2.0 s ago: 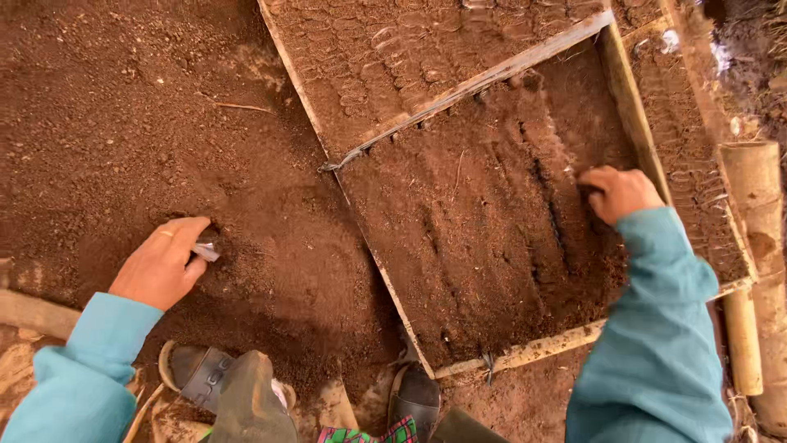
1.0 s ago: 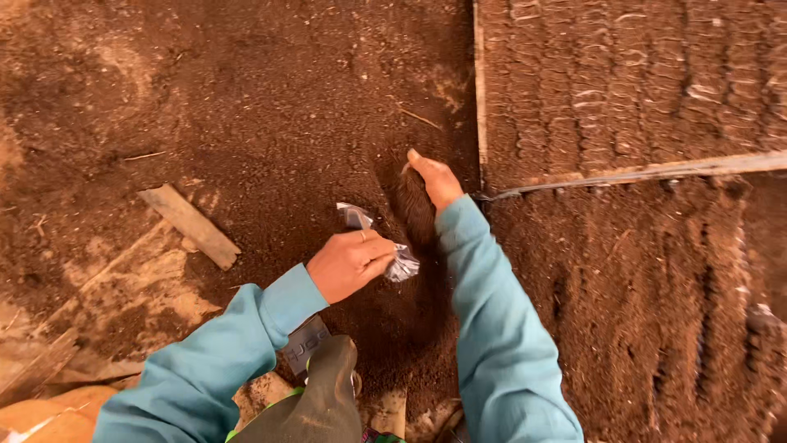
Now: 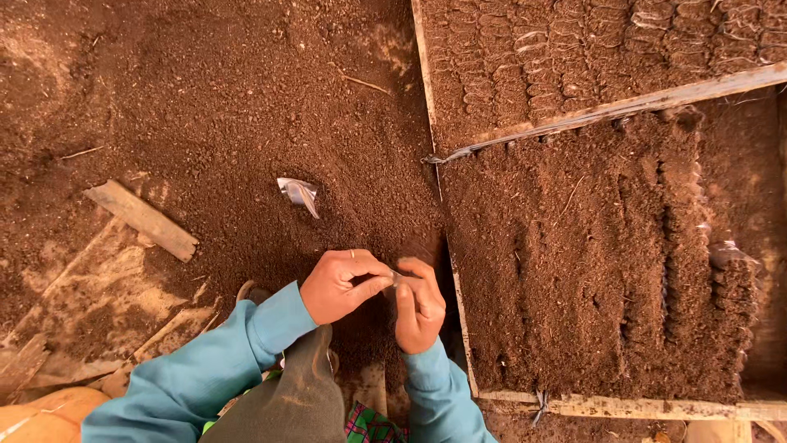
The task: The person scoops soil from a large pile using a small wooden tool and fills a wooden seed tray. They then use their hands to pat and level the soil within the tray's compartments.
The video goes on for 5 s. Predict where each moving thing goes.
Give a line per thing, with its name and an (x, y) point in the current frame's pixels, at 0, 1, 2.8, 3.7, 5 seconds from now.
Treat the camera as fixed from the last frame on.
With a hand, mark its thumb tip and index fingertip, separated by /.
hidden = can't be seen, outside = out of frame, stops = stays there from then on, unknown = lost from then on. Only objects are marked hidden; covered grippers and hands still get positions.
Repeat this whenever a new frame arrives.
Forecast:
small clear plastic bag: (396, 281) (371, 306) hidden (372, 281) hidden
left hand: (387, 274)/(395, 276) (370, 288)/(376, 289) (391, 276)/(382, 276) (388, 302)/(376, 279) (298, 199)/(286, 197)
right hand: (401, 285)/(392, 283) (409, 282)/(388, 265) (413, 241)/(397, 221) (400, 245)/(400, 239) (578, 287)/(571, 268)

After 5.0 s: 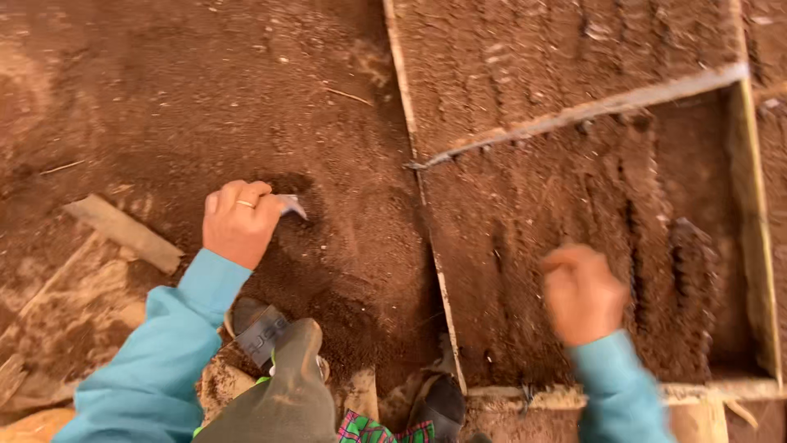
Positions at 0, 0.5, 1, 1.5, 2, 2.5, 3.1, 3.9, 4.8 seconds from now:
small clear plastic bag: (287, 204) hidden hidden hidden hidden (364, 270) (352, 282) (361, 284) hidden
left hand: (286, 198)/(274, 196) (355, 291)/(357, 288) (366, 273)/(372, 271) (377, 278)/(381, 279) (372, 280)/(371, 276) (363, 282)/(362, 281) (357, 301)/(360, 288) (355, 295)/(369, 242) (262, 192)/(261, 195)
right hand: (552, 272)/(545, 254) (401, 214)/(383, 201) (408, 189)/(381, 192) (411, 203)/(394, 196) (358, 191)/(358, 193) (375, 286)/(386, 240) (370, 249)/(380, 239) (365, 297)/(369, 259) (524, 213)/(528, 182)

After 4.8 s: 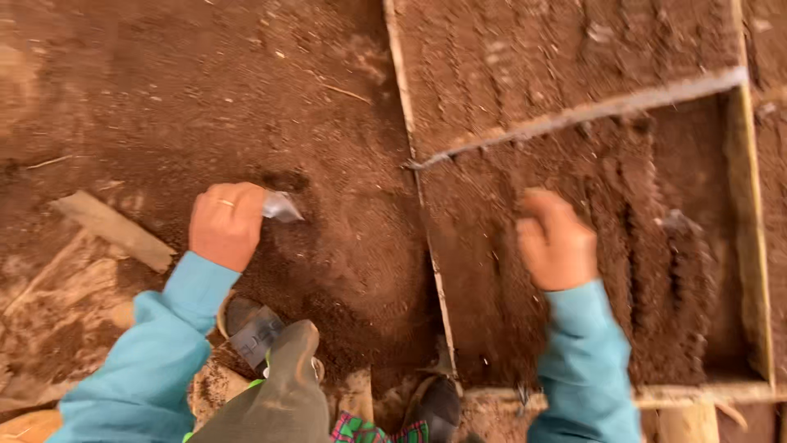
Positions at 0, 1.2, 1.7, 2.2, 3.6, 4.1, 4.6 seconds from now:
small clear plastic bag: (278, 206) (362, 277) (357, 290) (356, 284) (343, 265) hidden hidden
left hand: (260, 193)/(259, 196) (345, 269)/(344, 260) (344, 274)/(351, 259) (353, 295)/(343, 289) (334, 261)/(343, 260) (371, 261)/(367, 260) (366, 272)/(368, 269)
right hand: (526, 217)/(530, 186) (365, 274)/(370, 268) (369, 284)/(371, 278) (369, 290)/(378, 291) (345, 158)/(349, 154) (382, 195)/(370, 199) (395, 207)/(386, 215)

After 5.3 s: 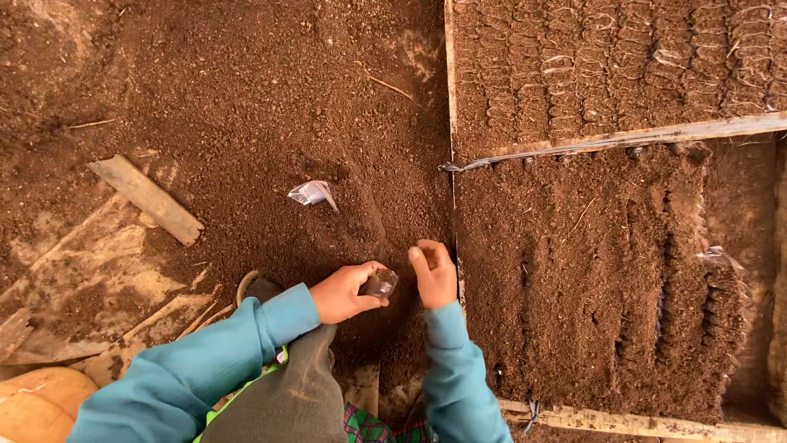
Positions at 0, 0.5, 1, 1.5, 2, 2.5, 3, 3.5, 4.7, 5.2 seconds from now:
small clear plastic bag: (380, 283) (375, 281) (698, 259) hidden hidden hidden hidden hidden hidden hidden
small clear plastic bag: hidden hidden hidden hidden (315, 197) (381, 265) hidden hidden (397, 259) (385, 289)
left hand: (386, 303)/(389, 274) (395, 296)/(375, 291) (371, 302)/(393, 249) (307, 200)/(311, 173) (305, 184)/(306, 186) (376, 281)/(378, 280) (391, 278)/(373, 286) (396, 275)/(395, 275) (396, 274)/(397, 271) (391, 307)/(389, 272)
right hand: (406, 261)/(412, 253) (396, 268)/(388, 258) (694, 270)/(681, 244) (681, 266)/(701, 223) (392, 152)/(391, 116) (414, 190)/(409, 188) (405, 190)/(405, 193) (409, 195)/(397, 199) (425, 268)/(421, 236) (394, 268)/(401, 259)

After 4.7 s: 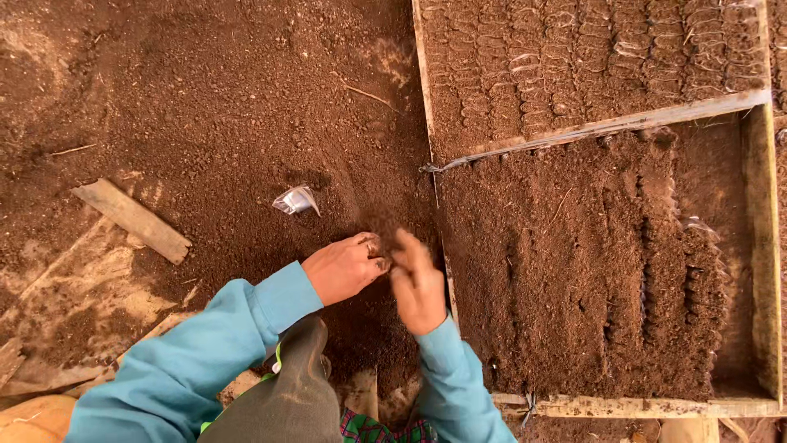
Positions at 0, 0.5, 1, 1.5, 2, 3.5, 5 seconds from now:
small clear plastic bag: (384, 260) (374, 290) (372, 293) (580, 261) hidden hidden hidden
left hand: (383, 274)/(384, 271) (381, 307)/(377, 273) (381, 295)/(374, 292) (377, 295)/(393, 247) (287, 216)/(301, 188) (362, 263)/(364, 269) (387, 271)/(381, 271)
right hand: (410, 266)/(404, 235) (382, 269)/(388, 259) (382, 258)/(378, 255) (574, 270)/(571, 248) (677, 233)/(682, 193) (430, 275)/(434, 257) (412, 207)/(387, 203)

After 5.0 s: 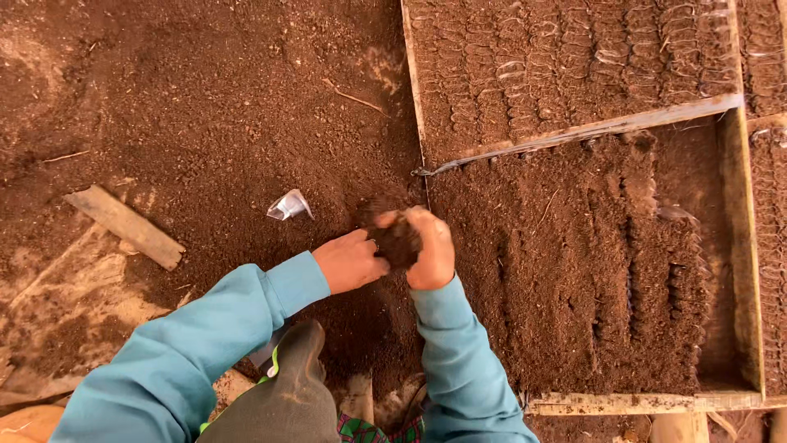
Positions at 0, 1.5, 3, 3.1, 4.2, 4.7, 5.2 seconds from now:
small clear plastic bag: hidden (361, 286) (371, 283) (377, 276) hidden hidden hidden
small clear plastic bag: hidden hidden hidden hidden hidden (300, 208) (356, 256)
left hand: (384, 270)/(378, 270) (377, 309)/(372, 275) (375, 294)/(370, 276) (371, 296)/(379, 261) (315, 224)/(306, 190) (295, 203)/(287, 201) (363, 273)/(365, 271)
right hand: (409, 207)/(384, 203) (366, 302)/(387, 259) (372, 289)/(375, 255) (373, 293)/(384, 246) (566, 247)/(579, 219) (379, 173)/(371, 137) (378, 184)/(364, 185)

